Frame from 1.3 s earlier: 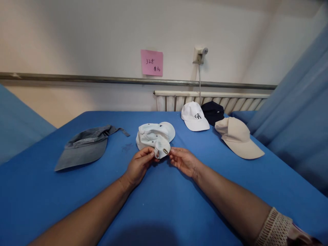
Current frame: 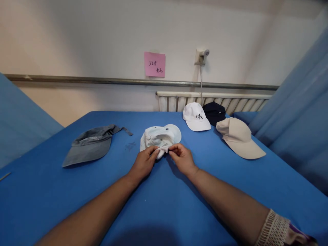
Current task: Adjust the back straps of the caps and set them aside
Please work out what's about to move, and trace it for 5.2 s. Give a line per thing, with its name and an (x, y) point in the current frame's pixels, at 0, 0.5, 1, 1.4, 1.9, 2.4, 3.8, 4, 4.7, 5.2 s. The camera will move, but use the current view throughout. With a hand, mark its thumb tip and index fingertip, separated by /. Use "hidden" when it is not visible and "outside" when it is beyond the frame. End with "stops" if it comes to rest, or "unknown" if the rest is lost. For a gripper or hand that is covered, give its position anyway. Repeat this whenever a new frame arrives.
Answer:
left hand: (160, 150)/(162, 153) (161, 153)/(162, 158) (165, 163)/(164, 154) (163, 158)/(162, 151) (162, 158)/(160, 160) (158, 155)/(161, 153) (158, 157)/(149, 165) (157, 158)/(148, 165) (159, 159)/(151, 164) (157, 161)/(158, 155)
right hand: (169, 152)/(169, 150) (167, 157)/(163, 151) (170, 154)/(163, 151) (170, 155)/(165, 152) (169, 157)/(167, 154) (168, 158)/(167, 156) (166, 162)/(162, 165) (165, 164)/(160, 167) (165, 165)/(159, 167) (165, 163)/(160, 165)

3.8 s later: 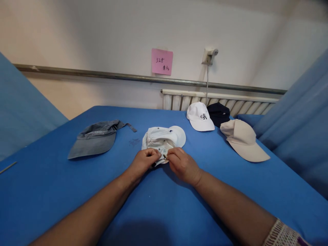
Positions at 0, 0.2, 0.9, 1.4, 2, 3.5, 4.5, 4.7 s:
left hand: (163, 154)/(154, 161) (163, 155)/(153, 161) (164, 156)/(156, 161) (162, 158)/(163, 152) (160, 156)/(165, 156) (162, 160)/(166, 158) (166, 156)/(165, 156) (166, 154)/(165, 155)
right hand: (171, 159)/(166, 162) (170, 161)/(165, 163) (170, 162)/(163, 164) (170, 160)/(165, 162) (171, 159)/(165, 160) (171, 160)/(164, 159) (170, 156)/(167, 155) (172, 154)/(170, 155)

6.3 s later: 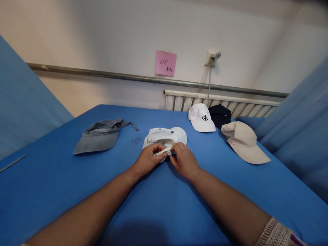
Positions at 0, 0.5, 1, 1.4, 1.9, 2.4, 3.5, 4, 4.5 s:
pale blue-white cap with small dark logo: (165, 139) (164, 138) (164, 140) (164, 140) (164, 137) (167, 138) (173, 140) (174, 138) hidden
left hand: (169, 153)/(165, 153) (161, 153)/(163, 149) (165, 160)/(169, 155) (162, 160)/(165, 160) (158, 153)/(160, 154) (163, 156)/(167, 158) (166, 149)/(160, 141) (164, 146)/(162, 142) (161, 143)/(160, 142)
right hand: (171, 155)/(171, 153) (174, 154)/(172, 153) (175, 159)/(172, 152) (174, 158)/(174, 157) (176, 150)/(177, 156) (177, 147)/(176, 150) (183, 144)/(181, 141) (176, 149)/(175, 147) unknown

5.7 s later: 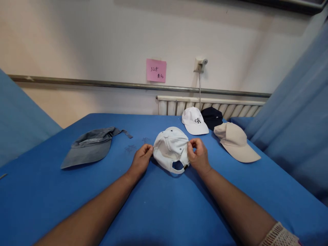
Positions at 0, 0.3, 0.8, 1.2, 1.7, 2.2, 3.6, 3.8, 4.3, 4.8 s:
pale blue-white cap with small dark logo: (171, 149) (169, 150) (168, 150) (166, 150) (157, 149) (155, 151) (213, 139) (216, 144) (214, 144) (211, 146)
left hand: (154, 147)/(153, 152) (153, 148)/(153, 149) (161, 153)/(160, 154) (151, 153)/(151, 153) (135, 144)/(134, 145) (129, 142)/(129, 143) (145, 150)/(144, 152) (146, 152)/(145, 153) (147, 154)/(147, 155) (149, 155)/(149, 156)
right hand: (190, 143)/(189, 144) (185, 146)/(185, 147) (180, 150)/(180, 150) (177, 153)/(177, 155) (185, 147)/(185, 145) (176, 132)/(178, 134) (228, 160)/(229, 158) (233, 166)/(234, 165) (229, 166)/(232, 163) unknown

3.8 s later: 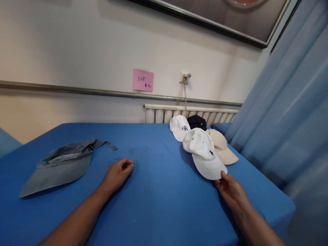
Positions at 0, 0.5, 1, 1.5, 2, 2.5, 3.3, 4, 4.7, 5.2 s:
gray cap with white lettering: (64, 165) (64, 165) (64, 165) (64, 165) hidden hidden (141, 154) (155, 155) (151, 151) (151, 151)

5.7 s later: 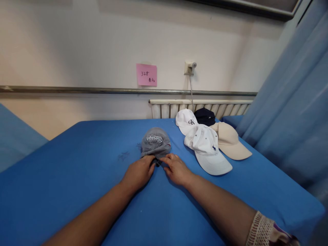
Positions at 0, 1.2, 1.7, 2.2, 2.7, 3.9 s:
left hand: (156, 165)/(157, 161) (157, 158)/(158, 158) (162, 162)/(162, 162) stops
right hand: (166, 168)/(158, 160) (164, 160)/(165, 156) (163, 165)/(162, 161) (163, 167)/(160, 162) stops

